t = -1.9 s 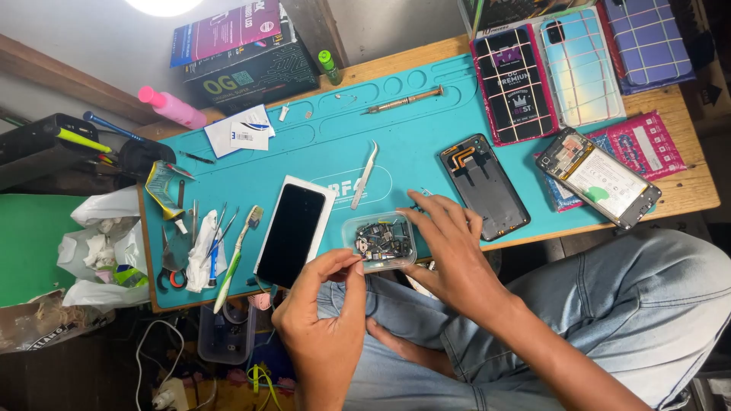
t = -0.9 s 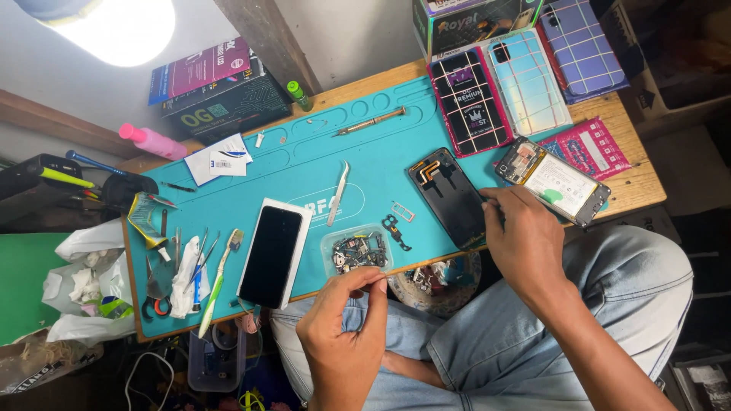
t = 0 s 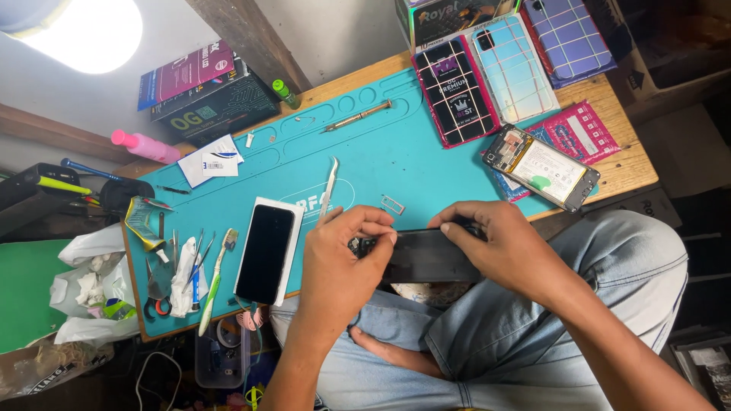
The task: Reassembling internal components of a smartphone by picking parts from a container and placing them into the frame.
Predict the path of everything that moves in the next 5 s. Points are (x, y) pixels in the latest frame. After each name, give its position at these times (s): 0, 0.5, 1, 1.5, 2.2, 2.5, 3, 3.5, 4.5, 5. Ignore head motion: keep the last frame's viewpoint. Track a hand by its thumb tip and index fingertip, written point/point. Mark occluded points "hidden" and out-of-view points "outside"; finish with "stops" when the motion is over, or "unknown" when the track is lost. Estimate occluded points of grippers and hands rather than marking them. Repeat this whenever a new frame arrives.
black phone back cover: (420, 256) (376, 218) (380, 232) (386, 241) (388, 250) (387, 257) (394, 274) (394, 272) (395, 273) (387, 228)
left hand: (389, 239)/(392, 231) (342, 211)/(345, 196) (355, 221)/(357, 205) (353, 229)/(355, 214) (362, 225)/(370, 229) (363, 234)/(370, 238) (372, 251)/(376, 255) (367, 247)/(378, 252) (367, 247)/(378, 251) (306, 198)/(295, 168)
right hand: (447, 223)/(430, 220) (401, 188)/(386, 190) (398, 206)/(384, 208) (402, 207)/(388, 215) (401, 207)/(388, 216) (398, 211)/(385, 222) (400, 225)/(386, 236) (402, 224)/(386, 233) (402, 224)/(385, 233) (421, 218)/(405, 204)

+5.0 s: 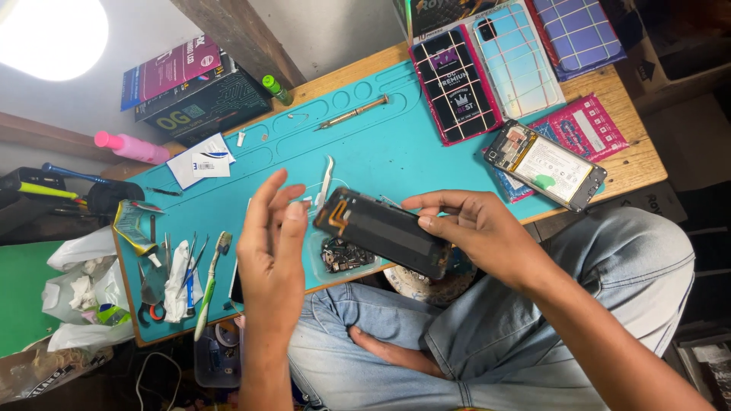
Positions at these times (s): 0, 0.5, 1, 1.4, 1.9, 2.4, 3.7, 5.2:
black phone back cover: (384, 233) (373, 244) (372, 249) (365, 260) (363, 255) (364, 257) (362, 261) (417, 289)
left hand: (296, 207)/(286, 173) (388, 233)/(352, 175) (392, 237)/(356, 185) (380, 240)/(355, 192) (379, 249)/(335, 193) (378, 252)/(334, 199) (381, 245)/(377, 243) (333, 251)/(343, 224)
right hand: (419, 223)/(403, 207) (401, 273)/(397, 197) (395, 276)/(393, 206) (390, 284)/(385, 211) (396, 254)/(394, 242) (394, 254)/(393, 247) (393, 266)/(397, 237) (414, 257)/(411, 237)

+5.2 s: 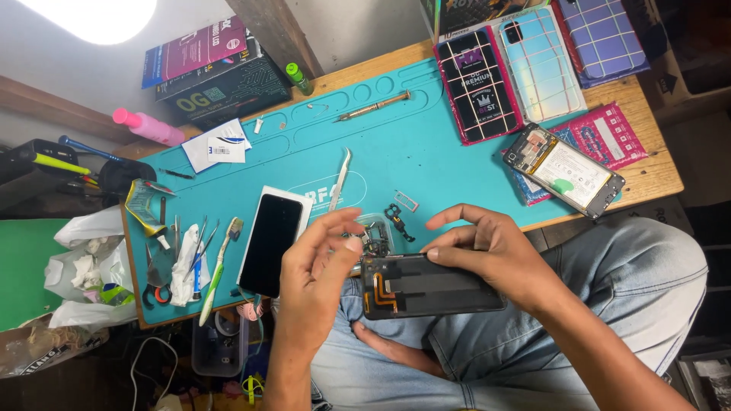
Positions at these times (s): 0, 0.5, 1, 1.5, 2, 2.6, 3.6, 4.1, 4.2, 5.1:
black phone back cover: (432, 284) (431, 292) (435, 282) (448, 222) (453, 200) stops
clear plastic container of small parts: (365, 237) (365, 237) (365, 237) (365, 237) (365, 237) (365, 237) (339, 269) (362, 267) (371, 262) (374, 267)
left hand: (354, 240)/(364, 214) (389, 258)/(390, 254) (371, 245)/(381, 247) (334, 225)/(346, 228) (337, 262)/(343, 260) (372, 284)/(344, 227) (345, 294)/(315, 247) (364, 298)/(343, 252) (380, 302)/(343, 255) (403, 303)/(380, 259)
right hand: (430, 252)/(427, 232) (424, 258)/(418, 237) (429, 253)/(421, 234) (463, 196)/(462, 187) (475, 186)/(480, 171) (472, 191)/(482, 173) (391, 228)/(384, 216) (371, 294)/(375, 231) (375, 292)/(382, 227) (380, 295)/(389, 231)

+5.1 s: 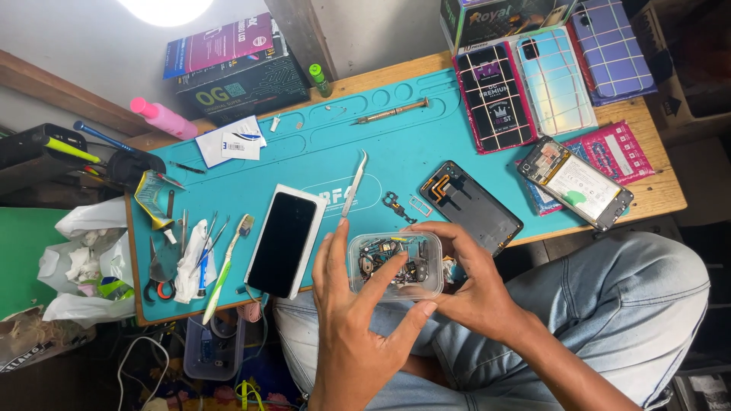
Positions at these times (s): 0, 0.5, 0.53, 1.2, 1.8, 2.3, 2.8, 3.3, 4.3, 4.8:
left hand: (429, 300)/(407, 255) (437, 301)/(410, 252) (436, 300)/(409, 253) (437, 304)/(408, 253) (438, 304)/(409, 262) (442, 306)/(413, 265) (452, 304)/(418, 251) (453, 313)/(427, 269) (401, 280)/(414, 261) (416, 297)/(423, 273)

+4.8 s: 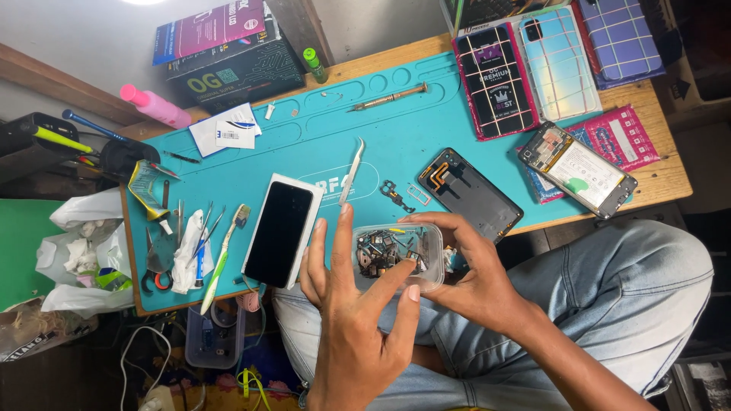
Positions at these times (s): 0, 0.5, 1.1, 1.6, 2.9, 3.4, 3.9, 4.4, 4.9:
left hand: (411, 289)/(419, 264) (428, 291)/(415, 243) (444, 316)/(422, 276) (439, 312)/(416, 252) (442, 319)/(418, 261) (447, 323)/(428, 268) (444, 324)/(428, 271) (439, 324)/(426, 267) (436, 321)/(420, 274)

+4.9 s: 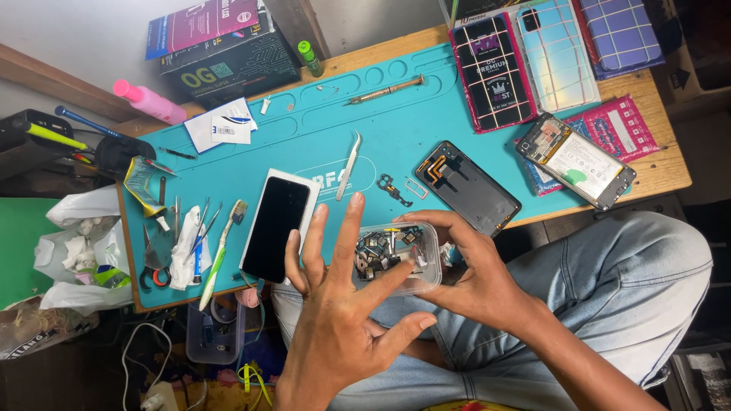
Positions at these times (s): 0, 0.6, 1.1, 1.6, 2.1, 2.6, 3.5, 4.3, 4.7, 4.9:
clear plastic container of small parts: (393, 259) (394, 259) (394, 257) (392, 259) (384, 262) (386, 262) (370, 234) (366, 217) (367, 215) (368, 226)
left hand: (433, 316)/(417, 268) (436, 308)/(414, 248) (417, 312)/(399, 268) (423, 315)/(406, 263) (414, 311)/(392, 257) (428, 310)/(400, 244) (346, 248)/(338, 213) (385, 252)/(355, 221) (392, 249)/(343, 204) (374, 269)/(346, 206)
right hand: (401, 282)/(407, 220) (400, 285)/(408, 220) (401, 285)/(411, 219) (400, 288)/(407, 220) (394, 289)/(401, 224) (396, 288)/(403, 222) (371, 273)/(381, 209) (367, 254)/(387, 202) (369, 268)/(392, 207) (369, 271)/(379, 173)

